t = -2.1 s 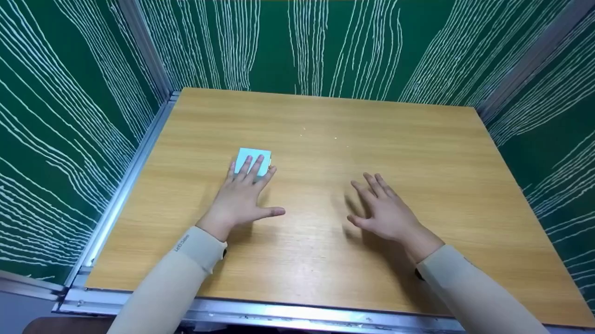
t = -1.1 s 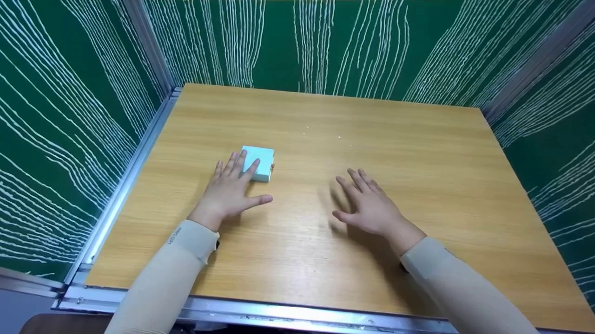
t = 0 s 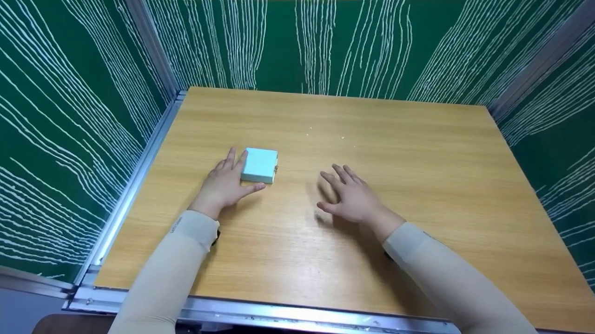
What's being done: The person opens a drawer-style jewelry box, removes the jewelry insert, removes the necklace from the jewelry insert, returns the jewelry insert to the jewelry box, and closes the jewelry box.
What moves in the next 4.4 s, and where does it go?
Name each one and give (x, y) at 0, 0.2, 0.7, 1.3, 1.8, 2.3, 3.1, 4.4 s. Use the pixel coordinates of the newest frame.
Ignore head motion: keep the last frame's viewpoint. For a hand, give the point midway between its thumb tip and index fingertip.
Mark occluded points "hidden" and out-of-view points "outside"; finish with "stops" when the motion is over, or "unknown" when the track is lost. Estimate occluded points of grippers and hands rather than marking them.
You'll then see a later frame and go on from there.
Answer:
right hand: (332, 186) (329, 184) (321, 179) (311, 173) (302, 166) (297, 164) (289, 165) (289, 167)

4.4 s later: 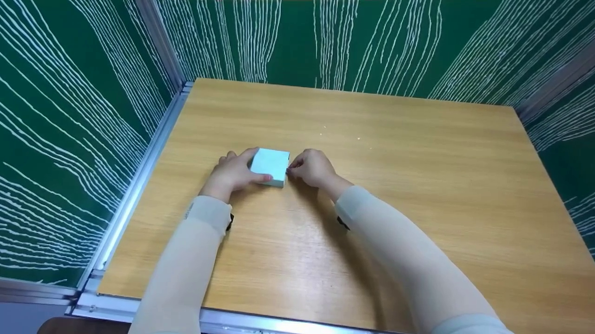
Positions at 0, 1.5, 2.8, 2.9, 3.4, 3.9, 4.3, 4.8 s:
right hand: (301, 170) (308, 171) (316, 172) (317, 172) (320, 173) (324, 173) stops

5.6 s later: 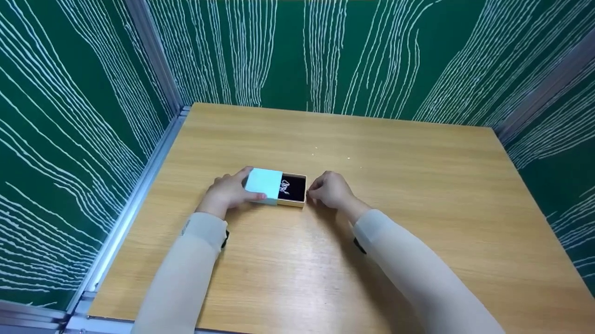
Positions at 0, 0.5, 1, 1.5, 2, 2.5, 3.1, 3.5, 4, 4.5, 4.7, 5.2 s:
right hand: (323, 194) (325, 194) (326, 194) (325, 195) (324, 186) (313, 187) (311, 189) (309, 190) (308, 190) (309, 188) stops

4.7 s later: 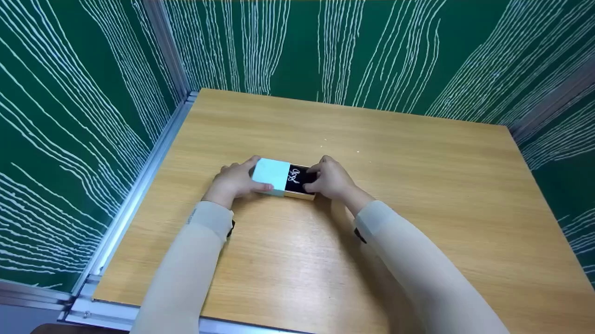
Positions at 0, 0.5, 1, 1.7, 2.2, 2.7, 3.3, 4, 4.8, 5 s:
light blue drawer-style jewelry box: (279, 176) (278, 178) (281, 182) (289, 182) (290, 182) (292, 181) (295, 184) (300, 186) (316, 204) (316, 204)
black jewelry insert pad: (299, 179) (301, 179) (305, 178) (310, 179) (311, 179) (311, 179) (320, 178) (325, 176) (320, 183) (320, 184)
silver necklace: (294, 175) (294, 175) (300, 172) (305, 175) (305, 176) (305, 175) (312, 174) (317, 172) (311, 178) (311, 179)
left hand: (278, 169) (279, 169) (278, 169) (279, 169) (278, 170) (278, 170) (279, 170) (284, 168) (313, 178) (313, 180)
right hand: (317, 178) (319, 177) (325, 177) (330, 178) (332, 176) (332, 180) (339, 178) (345, 178) (340, 185) (340, 185)

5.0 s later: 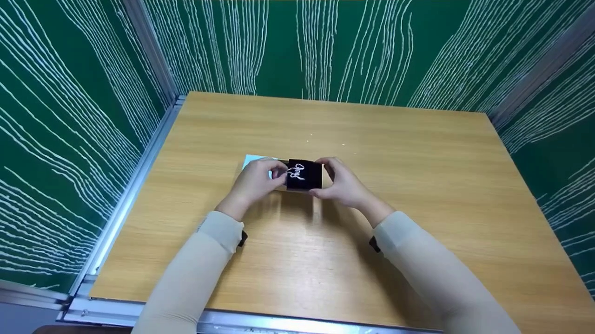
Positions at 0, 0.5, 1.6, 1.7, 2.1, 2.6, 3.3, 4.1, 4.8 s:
black jewelry insert pad: (305, 175) (308, 175) (315, 178) (315, 178) (315, 180) (316, 179) (310, 182) (310, 187) (310, 187)
silver necklace: (297, 172) (297, 173) (296, 176) (297, 177) (296, 178) (297, 178) (299, 181) stops
left hand: (298, 172) (295, 176) (288, 177) (288, 178) (286, 178) (290, 178) (305, 183) (309, 191) (311, 184)
right hand: (325, 176) (327, 177) (335, 180) (335, 181) (335, 183) (336, 183) (330, 185) stops

